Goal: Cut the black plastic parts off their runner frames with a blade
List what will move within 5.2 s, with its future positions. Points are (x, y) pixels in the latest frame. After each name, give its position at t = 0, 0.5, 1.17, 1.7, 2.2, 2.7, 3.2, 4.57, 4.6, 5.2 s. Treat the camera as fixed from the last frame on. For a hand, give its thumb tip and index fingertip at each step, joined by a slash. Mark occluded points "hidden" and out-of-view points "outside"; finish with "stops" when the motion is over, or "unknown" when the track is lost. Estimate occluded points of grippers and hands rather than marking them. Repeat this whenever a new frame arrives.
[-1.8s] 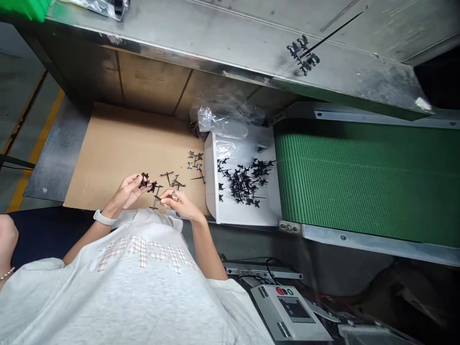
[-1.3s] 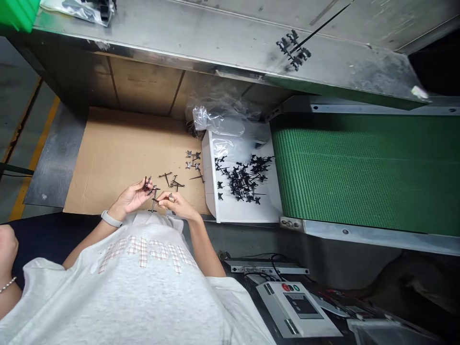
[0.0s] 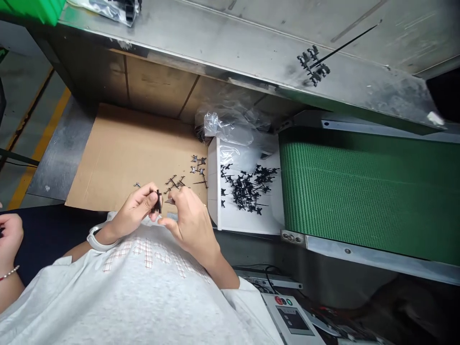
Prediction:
craft knife blade: (167, 202) (183, 206) (182, 207) (182, 207) (182, 207) (174, 210) (183, 204) (148, 193) (148, 193) (151, 211)
small black plastic part: (157, 202) (157, 216) (156, 213) (157, 215) (155, 212) (158, 214) (161, 212) (106, 205) (106, 207) hidden
left hand: (157, 193)/(155, 205) (158, 206)/(151, 219) (155, 204)/(149, 217) (157, 205)/(150, 220) (156, 203)/(149, 217) (158, 203)/(151, 220) (163, 210)/(159, 227) (114, 194)/(110, 200) (116, 193)/(113, 199) (139, 196)/(142, 196)
right hand: (158, 227)/(163, 202) (156, 237)/(165, 213) (158, 232)/(162, 214) (157, 235)/(162, 213) (157, 231)/(163, 215) (163, 227)/(168, 215) (166, 203)/(167, 215) (139, 192)/(142, 188) (139, 191)/(142, 188) (139, 196)/(145, 198)

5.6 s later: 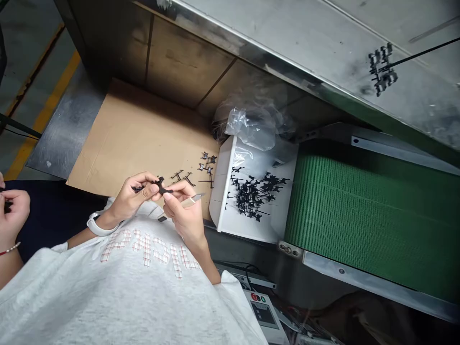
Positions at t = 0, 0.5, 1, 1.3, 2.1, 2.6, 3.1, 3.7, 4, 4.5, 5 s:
craft knife blade: (183, 205) (181, 213) (185, 207) (186, 206) (189, 204) (188, 204) (191, 204) (190, 203) (190, 204) (172, 182) (167, 190)
small black plastic part: (161, 186) (160, 192) (155, 202) (159, 211) (160, 209) (161, 211) (162, 209) (163, 209) (162, 205) (125, 187) (113, 182)
left hand: (159, 187)/(158, 188) (162, 192)/(159, 196) (157, 193)/(149, 209) (162, 201)/(150, 213) (163, 200)/(151, 214) (164, 200)/(153, 218) (164, 199)/(153, 215) (167, 198)/(155, 214) (162, 196)/(157, 212) (135, 166)/(130, 178) (123, 163)/(115, 172)
right hand: (164, 192)/(168, 194) (162, 205)/(160, 196) (160, 231)/(161, 194) (156, 237)/(161, 201) (161, 232)/(160, 204) (161, 234)/(161, 201) (162, 233)/(163, 203) (161, 227)/(162, 206) (160, 226)/(165, 192) (157, 182)/(156, 176) (152, 178)/(156, 176)

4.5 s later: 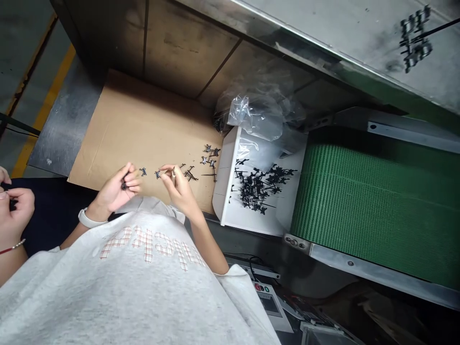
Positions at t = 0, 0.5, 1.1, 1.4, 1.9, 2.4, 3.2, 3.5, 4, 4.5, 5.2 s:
craft knife blade: (173, 176) (169, 185) (167, 200) (171, 190) (178, 203) (180, 206) stops
small black plastic part: (124, 183) (112, 178) hidden hidden hidden hidden hidden hidden hidden hidden hidden
small black plastic part: (157, 174) (158, 174) (155, 184) (149, 194) hidden hidden (155, 230) (158, 227) hidden hidden (154, 224)
left hand: (134, 161)/(129, 173) (122, 158)/(115, 168) (153, 177)/(152, 180) (152, 177)/(149, 188) (160, 193)/(156, 208) (160, 199)/(156, 214) (161, 199)/(156, 215) (161, 200)/(157, 214) (163, 199)/(157, 214) (161, 201)/(155, 215) (159, 199)/(154, 214)
right hand: (158, 177)/(157, 171) (154, 173)/(157, 170) (157, 178)/(149, 184) (176, 196)/(163, 182) (161, 231)/(163, 196) (162, 233)/(165, 202) stops

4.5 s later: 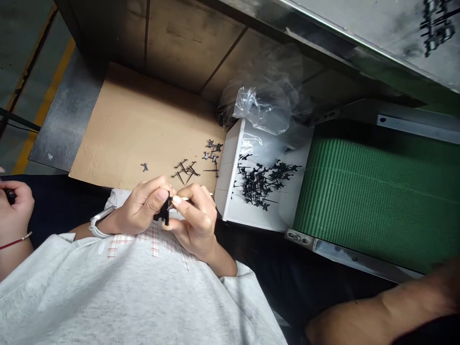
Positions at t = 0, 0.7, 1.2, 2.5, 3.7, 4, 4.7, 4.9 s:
craft knife blade: (184, 198) (186, 197) (180, 193) (165, 178) (191, 202) stops
small black plastic part: (164, 210) (162, 208) (159, 200) hidden hidden hidden hidden hidden
small black plastic part: (144, 167) (144, 167) (144, 167) (150, 169) (172, 213) (172, 215) (170, 213) (170, 212)
left hand: (165, 192)/(159, 207) (163, 190)/(158, 207) (160, 183)/(159, 199) (149, 159)/(146, 168) (173, 201)/(172, 211) stops
right hand: (167, 225)/(168, 194) (168, 222)/(166, 192) (160, 218)/(164, 190) (141, 175)/(153, 179) (176, 240)/(185, 202) (174, 235)/(178, 199) (176, 229)/(176, 207) (176, 225)/(175, 205)

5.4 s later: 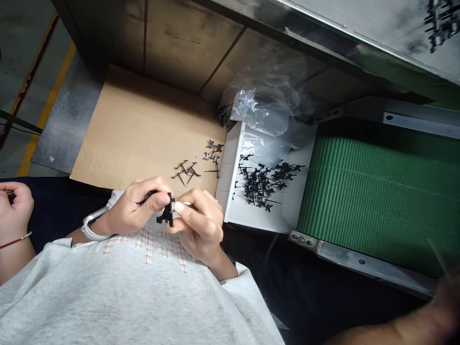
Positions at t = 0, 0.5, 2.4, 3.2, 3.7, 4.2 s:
craft knife blade: (185, 204) (185, 203) hidden (186, 207) (213, 184) (257, 147)
black runner frame with four parts: (213, 151) (213, 151) (213, 151) (213, 151) (216, 148) (213, 135)
left hand: (167, 198)/(167, 209) (166, 201)/(168, 211) (13, 202)/(27, 216) (154, 188)/(153, 185) (179, 185)/(174, 183) (184, 150)/(181, 149)
right hand: (171, 224)/(170, 205) (167, 233)/(171, 202) (156, 213)/(157, 211) (176, 204)/(175, 198) (219, 146)/(222, 145) (231, 138)/(224, 145)

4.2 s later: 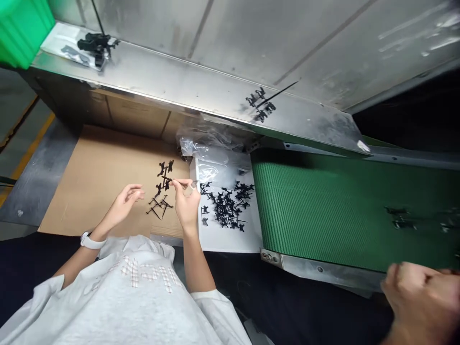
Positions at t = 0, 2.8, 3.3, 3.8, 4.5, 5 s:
craft knife blade: (193, 184) (140, 237) (142, 233) (152, 216) (148, 235) (136, 257)
black runner frame with four parts: (165, 175) (136, 216) (136, 214) (131, 226) (119, 225) (120, 231)
left hand: (141, 191)/(142, 189) (110, 216)/(129, 219) (113, 218)/(131, 215) (121, 226)/(139, 225) (126, 247)/(120, 238) (126, 259)/(123, 246)
right hand: (173, 179)/(171, 184) (128, 215)/(137, 228) (129, 214)/(139, 224) (127, 221)/(133, 223) (147, 240)/(136, 234) (136, 260)/(121, 237)

